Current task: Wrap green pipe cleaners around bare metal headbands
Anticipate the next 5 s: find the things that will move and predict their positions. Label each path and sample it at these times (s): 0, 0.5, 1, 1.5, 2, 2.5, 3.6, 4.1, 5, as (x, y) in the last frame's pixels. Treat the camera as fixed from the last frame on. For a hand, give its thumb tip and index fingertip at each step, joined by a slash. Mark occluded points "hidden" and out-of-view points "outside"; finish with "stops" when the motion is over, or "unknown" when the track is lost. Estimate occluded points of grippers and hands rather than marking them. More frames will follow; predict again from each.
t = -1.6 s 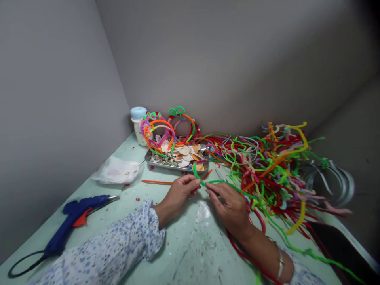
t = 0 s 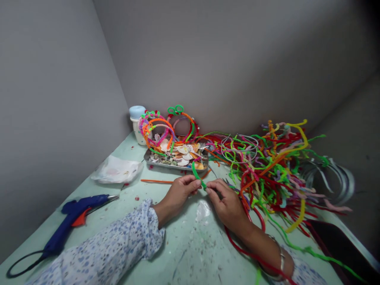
green pipe cleaner: (201, 182) (202, 179) (202, 181) (202, 181) (202, 182) (201, 183) (199, 194) stops
left hand: (202, 182)/(201, 186) (207, 187)/(208, 185) (207, 187)/(209, 186) (206, 184)/(206, 187) (206, 187)/(205, 188) (205, 188)/(203, 191) (202, 188)/(203, 189) (205, 189)/(205, 189) (206, 188)/(207, 188)

